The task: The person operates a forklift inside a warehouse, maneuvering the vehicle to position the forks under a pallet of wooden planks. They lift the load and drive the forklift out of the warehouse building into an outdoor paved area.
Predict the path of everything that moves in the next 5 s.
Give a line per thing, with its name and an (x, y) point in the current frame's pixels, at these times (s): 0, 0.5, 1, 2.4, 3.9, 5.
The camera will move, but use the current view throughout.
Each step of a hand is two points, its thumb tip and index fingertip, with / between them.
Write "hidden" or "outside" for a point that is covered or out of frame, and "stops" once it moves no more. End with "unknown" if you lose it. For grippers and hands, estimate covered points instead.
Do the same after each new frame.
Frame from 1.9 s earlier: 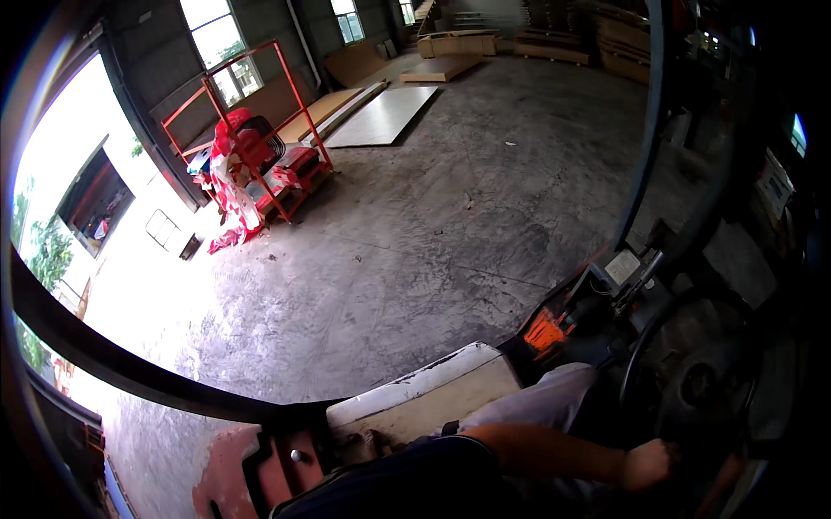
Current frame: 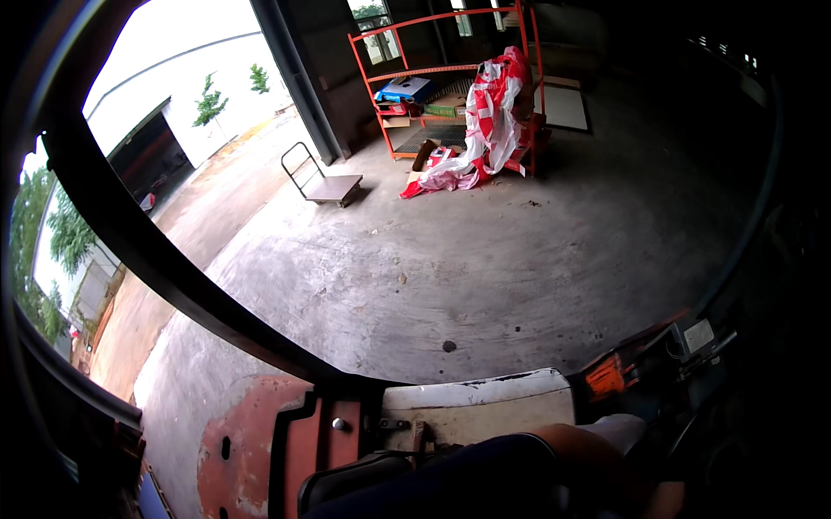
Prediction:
black steering wheel: hidden hidden (222, 390) (138, 276) (141, 259) (134, 261)
orange and gray forklift: (688, 396) (434, 417) (248, 341) (137, 282) (158, 265) (150, 268)
left hand: outside (449, 502)/(473, 489) (224, 380)/(232, 374) (138, 261)/(136, 261) (144, 262)/(144, 261) (137, 264)/(137, 263)

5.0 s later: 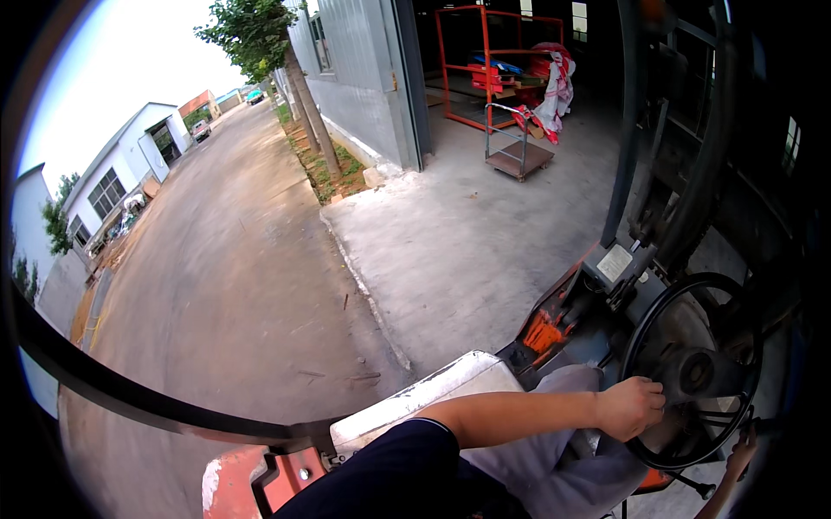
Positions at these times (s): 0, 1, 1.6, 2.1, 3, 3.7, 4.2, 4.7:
black steering wheel: (693, 371) outside outside hidden hidden hidden hidden hidden
orange and gray forklift: (643, 331) outside outside outside hidden hidden hidden hidden
bent hydraulic control lever: (749, 422) outside hidden hidden hidden hidden hidden hidden
left hand: (641, 426)/(647, 419) outside outside unknown

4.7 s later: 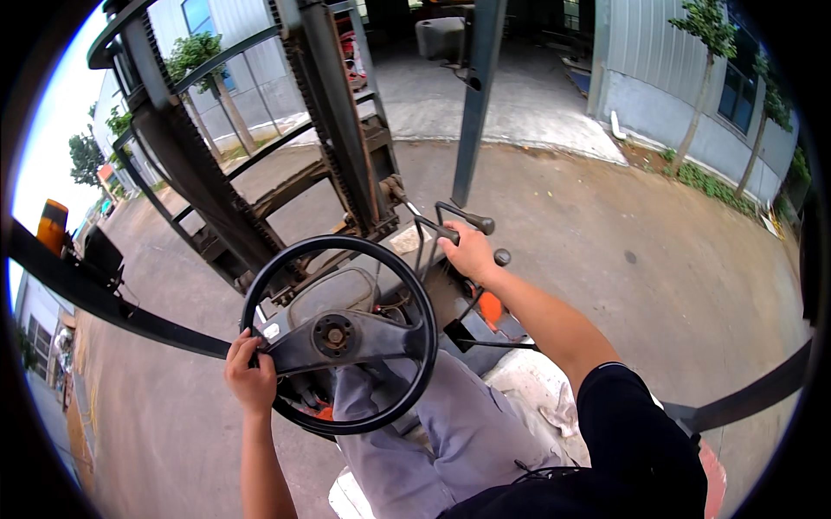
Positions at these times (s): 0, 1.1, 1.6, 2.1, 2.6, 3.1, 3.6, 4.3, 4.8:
black steering wheel: (336, 335) (359, 218) (356, 218) (347, 230) (340, 234) (347, 234) (355, 216) (370, 200) (374, 204)
orange and gray forklift: (338, 292) (350, 216) (343, 226) (328, 249) (330, 238) (340, 232) (353, 205) (355, 210) (357, 216)
bent hydraulic control lever: (426, 223) (400, 194) stops
straight black gear lever: (504, 345) (426, 219) (421, 221) (415, 231) (406, 235) (405, 236) (398, 206) (400, 218) (406, 214)
left hand: (257, 356)/(257, 342) (342, 181)/(340, 180) (383, 238)/(384, 234) (320, 209)/(318, 208) (379, 237)/(378, 234) (356, 260)/(356, 254) (326, 213)/(324, 208) (376, 183)/(375, 180) (404, 196)/(404, 192)
right hand: (443, 239)/(446, 224) (433, 209)/(437, 210) (428, 211)/(431, 211) (422, 217)/(426, 217) (411, 226)/(416, 226) (411, 226)/(414, 227) (403, 208)/(406, 210) stops

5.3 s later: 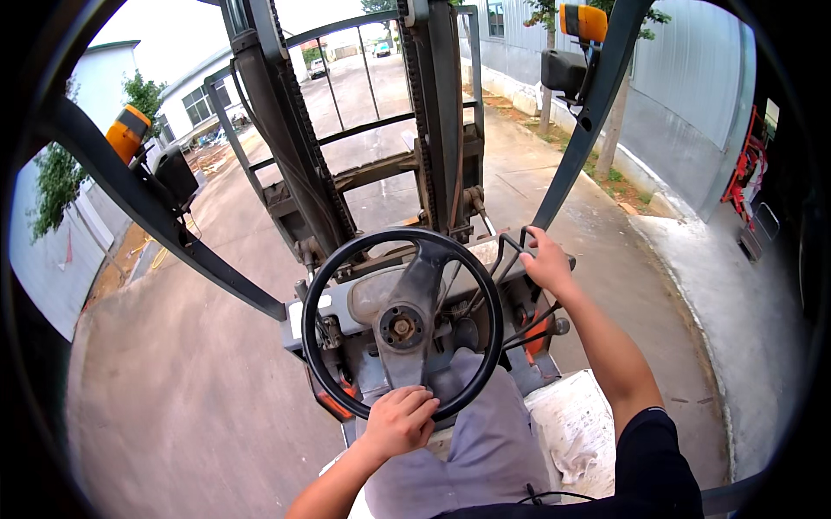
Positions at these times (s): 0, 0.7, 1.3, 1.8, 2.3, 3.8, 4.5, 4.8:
black steering wheel: (401, 326) (405, 273) (421, 238) (420, 219) (402, 200) (417, 155) (412, 143) (414, 141)
orange and gray forklift: (396, 292) (400, 253) (410, 224) (410, 210) (400, 190) (406, 156) (403, 148) (404, 145)
bent hydraulic control lever: (512, 243) (493, 212) (493, 189) (486, 177) (467, 162) (458, 135) (444, 127) (440, 124)
left hand: (427, 413)/(436, 403) (430, 343)/(436, 332) (444, 297)/(448, 286) (440, 271)/(443, 260) (399, 244)/(401, 234) (389, 150)/(388, 147) (431, 158)/(431, 155) (441, 147)/(439, 143)
right hand: (525, 256)/(530, 232) (506, 230)/(510, 224) (507, 207)/(510, 203) (501, 195)/(505, 191) (480, 180)/(484, 177) (472, 147)/(475, 145) (456, 135)/(458, 136) (451, 131)/(453, 131)

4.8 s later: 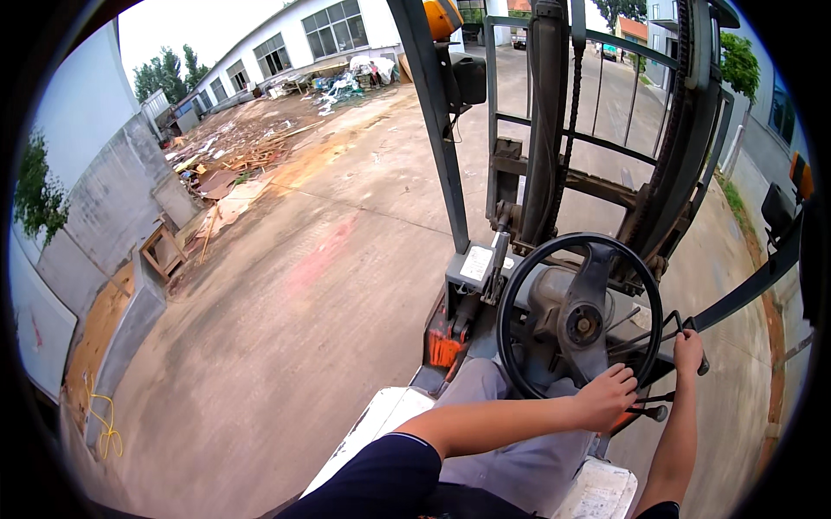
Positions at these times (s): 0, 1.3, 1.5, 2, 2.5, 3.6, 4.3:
black steering wheel: (583, 324) (599, 172) (601, 160) (608, 150) (602, 139) (604, 126) (616, 116)
orange and gray forklift: (565, 292) (601, 167) (605, 158) (610, 147) (611, 136) (614, 121) (617, 114)
bent hydraulic control lever: (678, 320) (657, 191) (655, 184) (657, 171) (651, 157) (647, 139) (651, 132)
left hand: (617, 417)/(626, 397) (643, 175)/(642, 175) (633, 192)/(631, 191) (593, 163)/(594, 162) (578, 133)/(580, 132) (588, 104)/(589, 103) (600, 114)/(601, 112)
right hand: (681, 333)/(685, 332) (658, 198)/(660, 195) (656, 191)/(658, 189) (659, 177)/(660, 178) (651, 162)/(653, 162) (646, 143)/(650, 143) (651, 136)/(653, 136)

